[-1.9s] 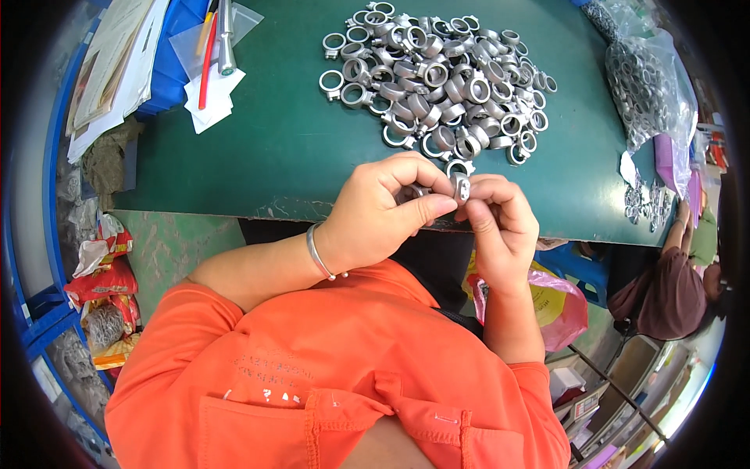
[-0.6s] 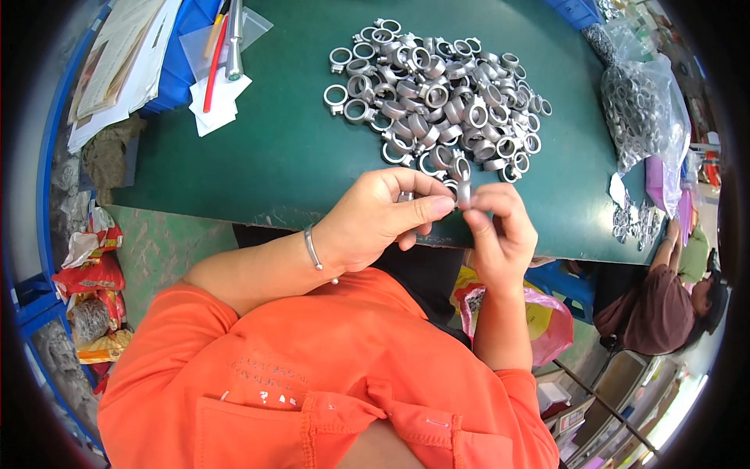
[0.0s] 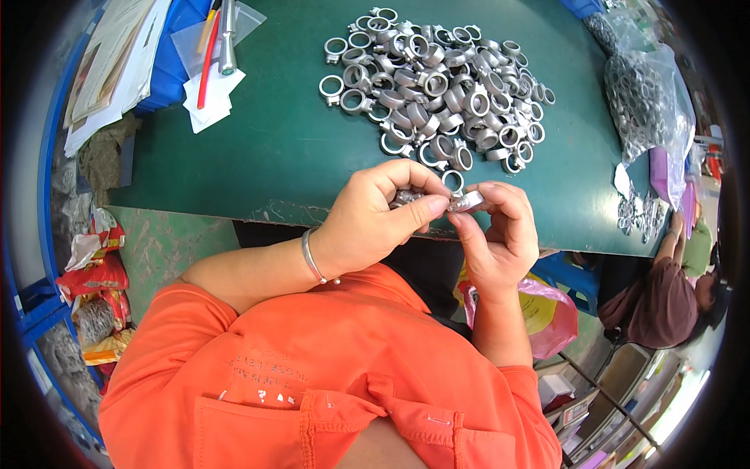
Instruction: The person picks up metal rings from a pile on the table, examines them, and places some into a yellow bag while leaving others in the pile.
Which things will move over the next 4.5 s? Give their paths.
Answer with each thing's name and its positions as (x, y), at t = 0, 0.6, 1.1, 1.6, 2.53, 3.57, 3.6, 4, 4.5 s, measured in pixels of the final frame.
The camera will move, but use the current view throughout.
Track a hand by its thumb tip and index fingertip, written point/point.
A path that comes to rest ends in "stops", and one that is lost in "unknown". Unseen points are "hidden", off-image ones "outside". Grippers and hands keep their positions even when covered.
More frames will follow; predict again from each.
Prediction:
silver metal ring: (465, 202) (446, 199) hidden hidden hidden hidden hidden hidden hidden
silver metal ring: (463, 158) (460, 158) (460, 197) (429, 215) (453, 226) hidden hidden hidden hidden
silver metal ring: (452, 182) (452, 182) (452, 182) (452, 182) (452, 182) (452, 182) (452, 182) (452, 182) (418, 180)
handful of metal rings: (407, 198) (412, 225) (406, 202) (404, 225) (402, 226) (392, 213) (392, 213) (368, 194) (369, 193)
left hand: (440, 201)/(441, 198) (436, 191)/(439, 207) (441, 208)/(443, 201) (431, 183)/(452, 198) (434, 239)/(436, 231) (420, 200)/(414, 202) (423, 203)/(416, 202) (389, 157)/(384, 174) (389, 156)/(389, 165)
right hand: (451, 213)/(480, 187) (463, 173)/(471, 164) (483, 195)/(476, 184) (478, 218)/(479, 217) (452, 234)/(465, 201) (444, 207)/(454, 194) (442, 206)/(453, 192) (430, 194)/(429, 173) (424, 197)/(424, 189)

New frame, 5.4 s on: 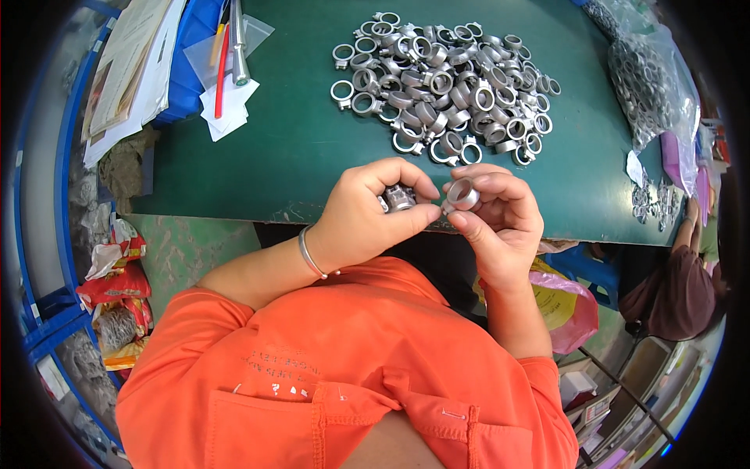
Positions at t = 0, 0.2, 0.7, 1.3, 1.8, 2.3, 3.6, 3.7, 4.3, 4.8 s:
silver metal ring: (462, 195) (462, 188) (421, 198) hidden hidden hidden hidden hidden hidden hidden
silver metal ring: (451, 143) (451, 143) (460, 148) (459, 189) (459, 193) (430, 191) hidden hidden hidden hidden
silver metal ring: (471, 154) (471, 154) (471, 154) (471, 154) (471, 154) (471, 154) (469, 156) (462, 170) (468, 197) (392, 181)
handful of metal rings: (397, 199) (401, 204) (390, 214) (403, 197) (398, 190) (406, 214) hidden hidden hidden hidden
left hand: (432, 209)/(429, 194) (435, 200)/(441, 202) (412, 170)/(425, 178) (440, 201)/(442, 197) (436, 197)/(436, 192) (423, 163)/(441, 169) (428, 189)/(437, 145) (423, 189)/(429, 166) (444, 206)/(450, 196) (426, 175)/(432, 189)
right hand: (454, 218)/(475, 183) (457, 206)/(474, 186) (457, 161)/(462, 153) (445, 207)/(459, 196) (448, 202)/(483, 199) (484, 210)/(493, 173) (468, 171)/(474, 166) (466, 187)/(469, 180) (499, 189)/(476, 167) (465, 128)/(468, 111)

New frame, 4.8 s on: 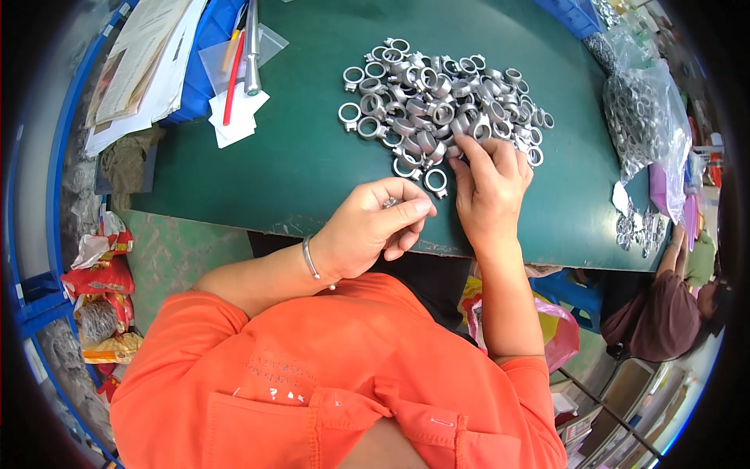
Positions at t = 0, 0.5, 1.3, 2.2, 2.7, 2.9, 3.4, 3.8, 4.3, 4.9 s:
silver metal ring: (456, 149) (450, 207) hidden hidden hidden hidden hidden hidden hidden hidden
silver metal ring: (435, 181) (435, 181) (435, 181) (443, 210) (440, 211) (436, 212) (435, 211) (398, 218) hidden hidden
handful of metal rings: hidden (400, 212) (384, 239) (388, 218) (389, 220) (387, 217) (387, 213) (383, 231) (390, 197) (393, 214)
left hand: (423, 201)/(426, 214) (438, 219)/(441, 215) (412, 202)/(417, 213) (424, 224)/(429, 217) (427, 224)/(434, 218) (423, 216)/(431, 218) (425, 213)/(430, 216) (406, 178)/(419, 197) (424, 202)/(427, 197) (425, 222)/(432, 212)
right hand: (462, 158)/(466, 143) (453, 215)/(456, 207) (449, 202)/(450, 185) (439, 228)/(470, 195) (437, 227)/(445, 191) (427, 229)/(434, 194) (427, 228)/(439, 199) (447, 176)/(454, 157) (441, 207)/(462, 200) (434, 223)/(443, 186)

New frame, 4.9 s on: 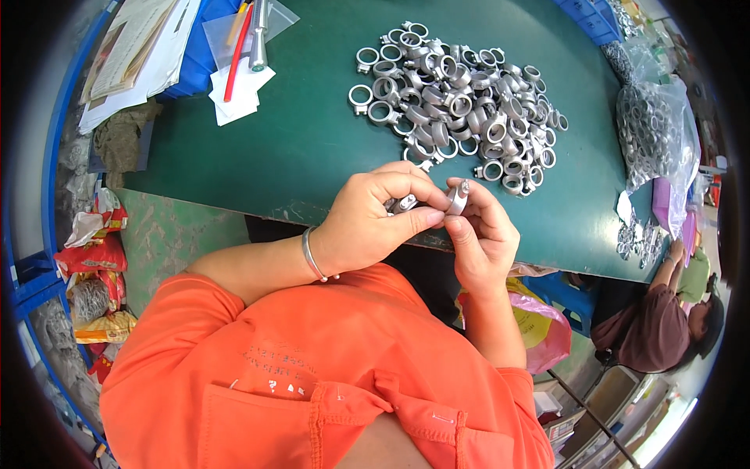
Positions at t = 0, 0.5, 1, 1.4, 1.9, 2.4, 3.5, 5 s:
silver metal ring: (457, 197) (441, 204) hidden hidden hidden hidden hidden hidden
silver metal ring: hidden hidden (444, 157) (446, 191) (400, 214) hidden hidden hidden
silver metal ring: hidden hidden hidden (447, 146) (447, 146) (443, 193) (448, 212) (454, 205)
handful of metal rings: (402, 204) (397, 200) (384, 184) (395, 194) (379, 223) (393, 194) (400, 213) (373, 184)
left hand: (435, 215)/(443, 205) (427, 187)/(446, 199) (417, 179)/(420, 177) (432, 208)/(431, 198) (407, 186)/(421, 191) (430, 205)/(430, 194) (429, 222)/(437, 201) (414, 177)/(411, 161)
right hand: (444, 216)/(456, 179) (418, 232)/(447, 214) (441, 174)/(448, 167) (463, 195)/(466, 179) (463, 185)/(454, 163) (448, 208)/(450, 203) (465, 203)/(454, 188) (479, 194)/(465, 160)

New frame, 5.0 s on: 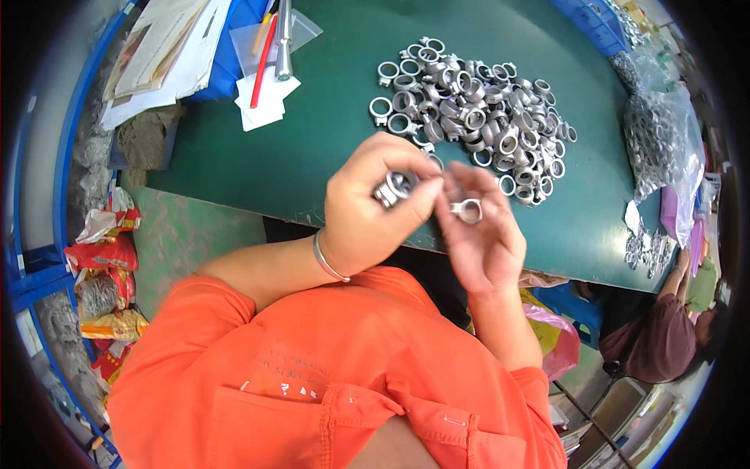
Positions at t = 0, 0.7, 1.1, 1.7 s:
handful of metal rings: (394, 189) (531, 350) hidden hidden
silver metal ring: hidden (399, 161) (446, 184) (477, 196)
silver metal ring: hidden (409, 150) (463, 179) (487, 213)
left hand: (432, 183)/(429, 168) (370, 127)/(368, 62) (425, 177)/(435, 130) (453, 205)/(455, 199)
right hand: (491, 201)/(478, 168) (549, 347)/(545, 345) (565, 272)/(575, 262) (507, 203)/(508, 202)

